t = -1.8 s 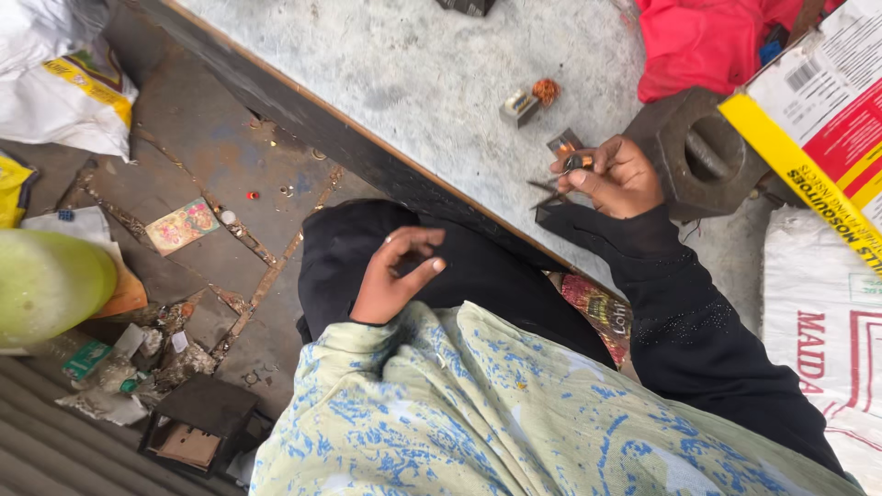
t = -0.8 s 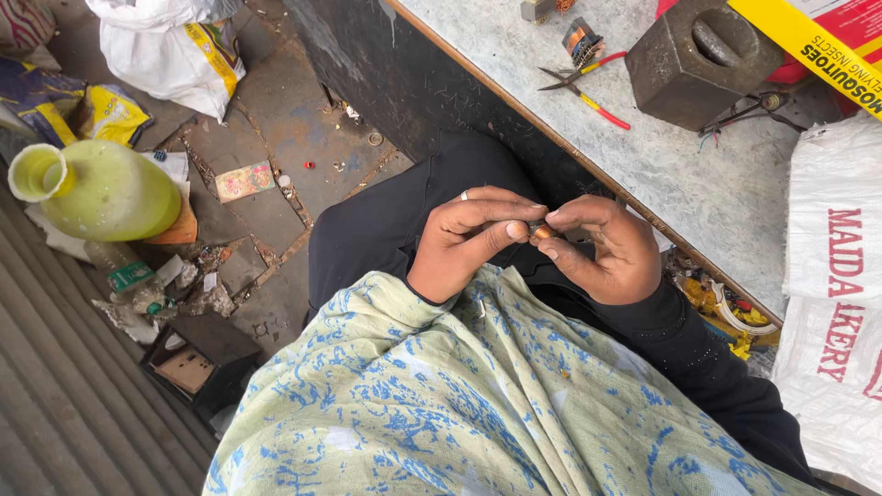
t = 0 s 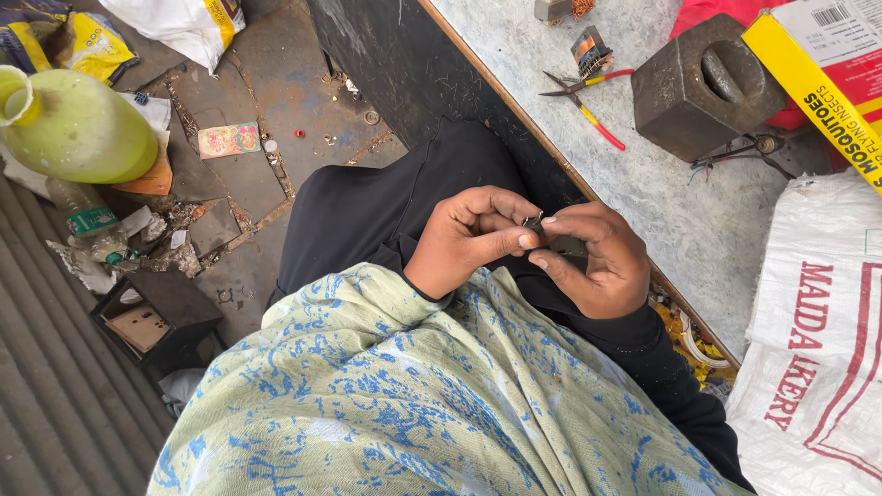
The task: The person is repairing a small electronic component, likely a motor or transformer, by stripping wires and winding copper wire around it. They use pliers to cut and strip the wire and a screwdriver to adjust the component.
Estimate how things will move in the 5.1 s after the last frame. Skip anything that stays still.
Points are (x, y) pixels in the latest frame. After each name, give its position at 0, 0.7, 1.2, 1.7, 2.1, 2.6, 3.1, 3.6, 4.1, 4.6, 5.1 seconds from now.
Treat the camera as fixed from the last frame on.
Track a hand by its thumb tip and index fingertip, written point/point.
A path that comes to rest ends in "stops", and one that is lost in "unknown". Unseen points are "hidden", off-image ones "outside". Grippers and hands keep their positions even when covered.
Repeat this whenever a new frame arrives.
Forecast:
small copper-wound coil component: (533, 226) (504, 187) (452, 127) (458, 131) (463, 134) (471, 140) (489, 202) (486, 208) (480, 200) (478, 212) (478, 197)
pliers with red and yellow handles: (582, 94) (582, 94) (617, 69) (606, 92) (596, 116) (578, 156) (546, 223) (524, 214) (530, 208) (521, 221) (514, 222)
left hand: (525, 235)/(534, 214) (494, 193)/(506, 180) (444, 130)/(452, 125) (521, 211)/(524, 206) (513, 221)/(521, 213) (464, 148)/(470, 128) (470, 213)/(485, 199) (463, 210)/(475, 208) (461, 206)/(474, 202) (458, 215)/(468, 209) (459, 210)/(474, 191)
right hand: (537, 256)/(550, 225) (561, 174)/(568, 150) (620, 109)/(635, 99) (507, 83)/(527, 59) (408, 138)/(424, 82) (601, 195)/(574, 191) (514, 242)/(547, 170) (511, 226)/(522, 165) (514, 212)/(521, 169) (512, 231)/(517, 174) (497, 253)/(504, 187)

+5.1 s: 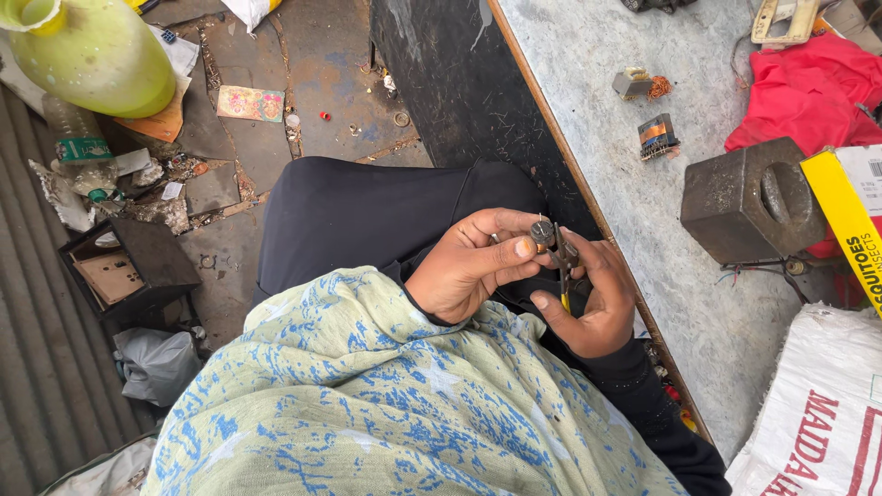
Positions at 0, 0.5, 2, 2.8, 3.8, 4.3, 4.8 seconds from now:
small copper-wound coil component: (543, 234) (542, 243) (545, 242) (536, 235) (514, 210) (505, 183) (522, 210)
pliers with red and yellow handles: (564, 266) (551, 267) (554, 267) (544, 261) (529, 263) (590, 250) (585, 263)
left hand: (521, 241)/(539, 227) (523, 249)/(530, 231) (534, 254)/(540, 230) (531, 251)/(536, 225) (513, 217)/(530, 210) (492, 180)/(527, 156) (509, 214)/(525, 188)
right hand: (536, 290)/(566, 230) (522, 282)/(560, 226) (531, 282)/(560, 235) (528, 277)/(542, 235) (546, 269)/(489, 268) (600, 301)/(539, 244) (550, 282)/(587, 231)

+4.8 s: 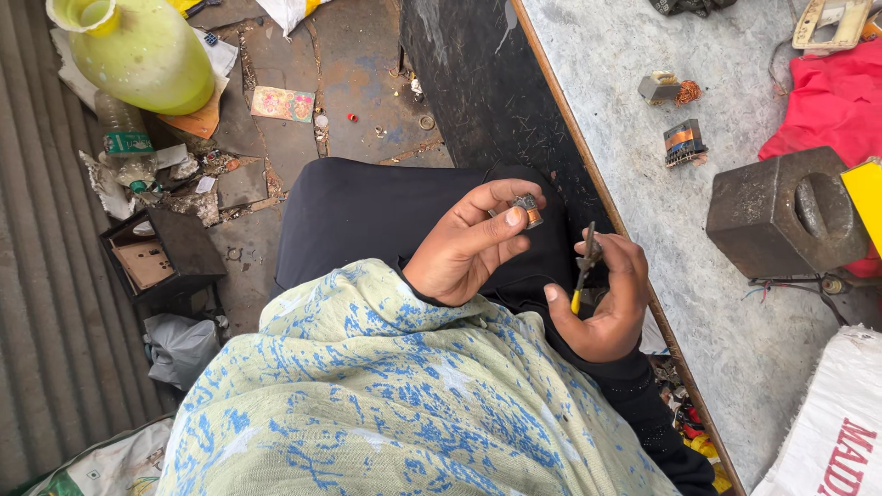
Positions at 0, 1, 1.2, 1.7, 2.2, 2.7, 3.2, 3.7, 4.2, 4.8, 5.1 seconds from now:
small copper-wound coil component: (526, 211) (533, 241) (531, 239) (531, 241) (536, 244) (553, 263) (538, 252) (534, 248) (535, 251) (527, 234) (533, 241)
pliers with red and yellow handles: (586, 267) (549, 264) (547, 263) (553, 264) (553, 267) (578, 264) (559, 278) (567, 277) (553, 278) (576, 289) (562, 287)
left hand: (513, 213)/(531, 190) (523, 260)/(516, 240) (521, 258)/(507, 244) (524, 253)/(533, 239) (525, 258)/(528, 245) (535, 270)/(550, 257) (522, 256)/(530, 252) (518, 251)/(531, 247) (520, 263)/(526, 252) (513, 234)/(541, 219) (521, 241)/(544, 228)
right hand: (551, 285)/(589, 235) (530, 274)/(556, 230) (534, 277)/(555, 238) (547, 274)/(568, 239) (539, 282)/(568, 239) (550, 291)/(563, 252) (546, 293)/(572, 249) (542, 297)/(555, 268) (539, 294)/(561, 251) (548, 302)/(572, 261) (545, 295)/(576, 258)

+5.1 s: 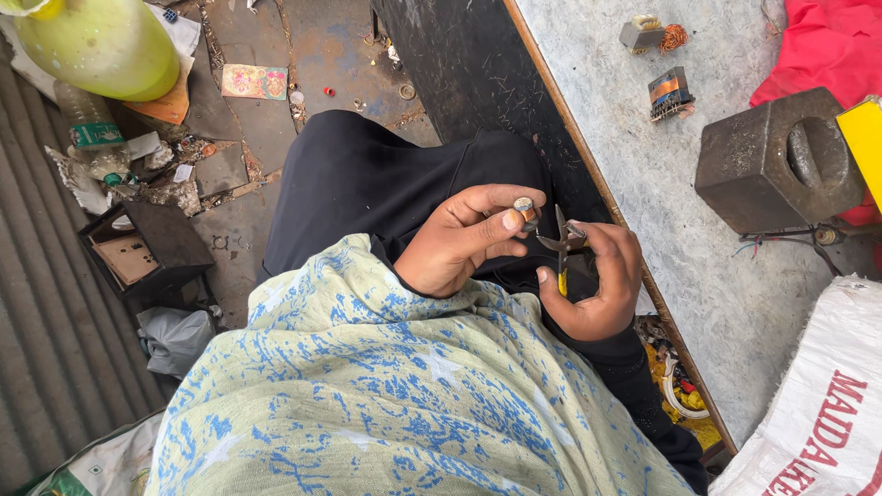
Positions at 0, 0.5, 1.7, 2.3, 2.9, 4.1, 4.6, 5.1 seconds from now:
small copper-wound coil component: (525, 212) (533, 230) (522, 228) (544, 223) (522, 197) (510, 193) (509, 228) (530, 201)
pliers with red and yellow handles: (564, 256) (566, 262) (553, 262) (564, 261) (556, 280) (592, 263) (574, 236) (559, 229)
left hand: (511, 215)/(536, 196) (522, 240)/(534, 210) (516, 245)/(517, 219) (526, 218)/(545, 202) (502, 192)/(532, 171) (497, 193)/(523, 176) (544, 234)/(546, 235) (557, 219)/(567, 203)
right hand: (547, 266)/(574, 224) (549, 275)/(575, 229) (545, 284)/(566, 235) (559, 311)/(547, 251) (570, 327)/(531, 281) (585, 307)/(557, 256) (558, 246)/(533, 229) (525, 253)/(545, 186)

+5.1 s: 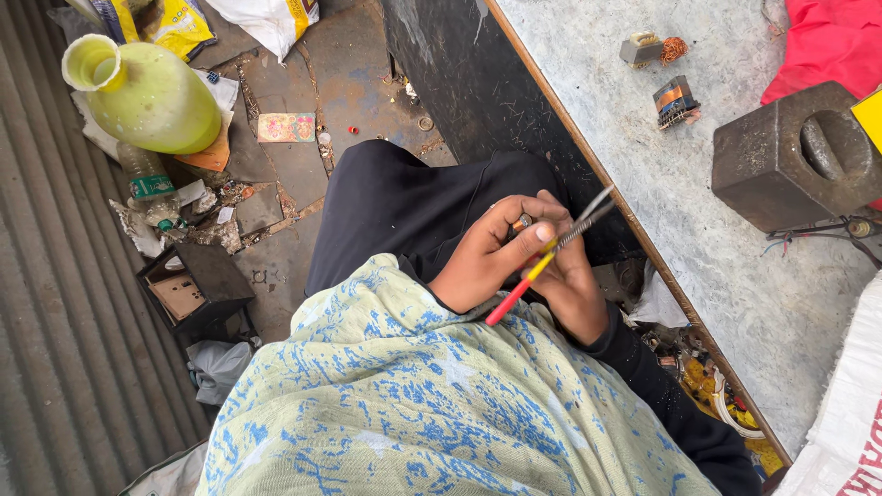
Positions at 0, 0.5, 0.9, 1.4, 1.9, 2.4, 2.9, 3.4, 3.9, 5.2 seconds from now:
small copper-wound coil component: (524, 222) (514, 216) (478, 185) (494, 192) (500, 198) (505, 203) (508, 206) (512, 212) (510, 215) (517, 206)
pliers with red and yellow handles: (557, 247) (519, 232) (555, 242) (532, 270) (540, 275) (543, 274) (546, 277) (549, 284) (550, 278) (570, 266)
left hand: (550, 238)/(560, 221) (544, 223)/(543, 205) (472, 182)/(502, 151) (481, 184)/(516, 165) (477, 188)/(522, 160) (483, 194)/(530, 164) (485, 198)/(535, 167) (489, 204)/(540, 171) (499, 220)/(543, 178) (497, 212)/(540, 186)
right hand: (527, 272)/(543, 205) (497, 309)/(522, 212) (554, 309)/(518, 225) (554, 337)/(499, 270) (567, 342)/(505, 278) (572, 344)/(507, 281) (576, 349)/(510, 284) (574, 354)/(512, 293) (541, 339)/(520, 275) (593, 324)/(535, 279)

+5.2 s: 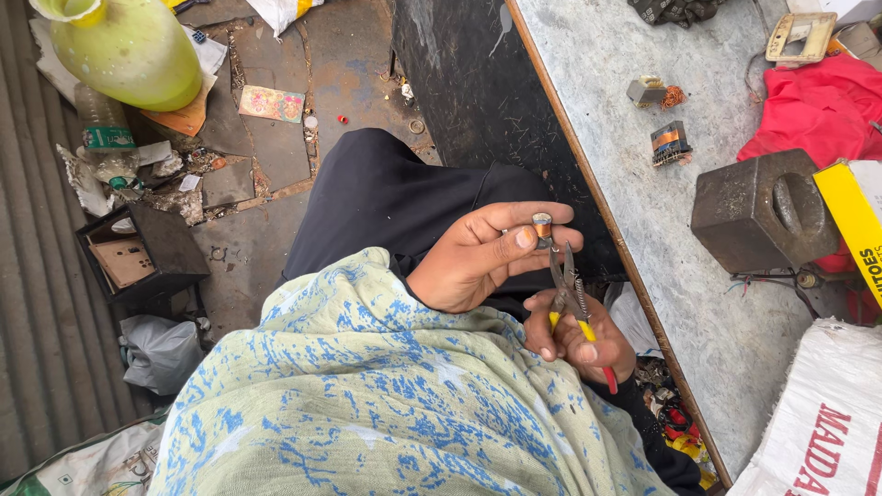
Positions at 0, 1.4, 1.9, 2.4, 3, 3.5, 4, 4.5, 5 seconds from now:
small copper-wound coil component: (543, 229) (542, 233) (527, 225) (522, 220) (518, 236) (522, 231) (545, 257) (510, 226) (507, 229)
pliers with red and yellow handles: (566, 295) (552, 288) (551, 287) (535, 286) (536, 301) (539, 293) (561, 298) (533, 283) (530, 279)
left hand: (527, 231)/(565, 215) (528, 233)/(557, 222) (511, 227)/(542, 215) (512, 231)/(540, 213) (508, 251)/(541, 233) (516, 245)/(539, 235) (534, 268)/(556, 257) (509, 239)/(527, 223) (507, 239)/(517, 231)
right hand: (581, 353)/(529, 301) (528, 312)/(544, 270) (553, 335)/(523, 284) (522, 320)/(511, 273) (545, 347)/(508, 304) (522, 320)/(521, 282) (547, 299)/(564, 275) (524, 309)/(513, 272) (510, 288)/(519, 269)

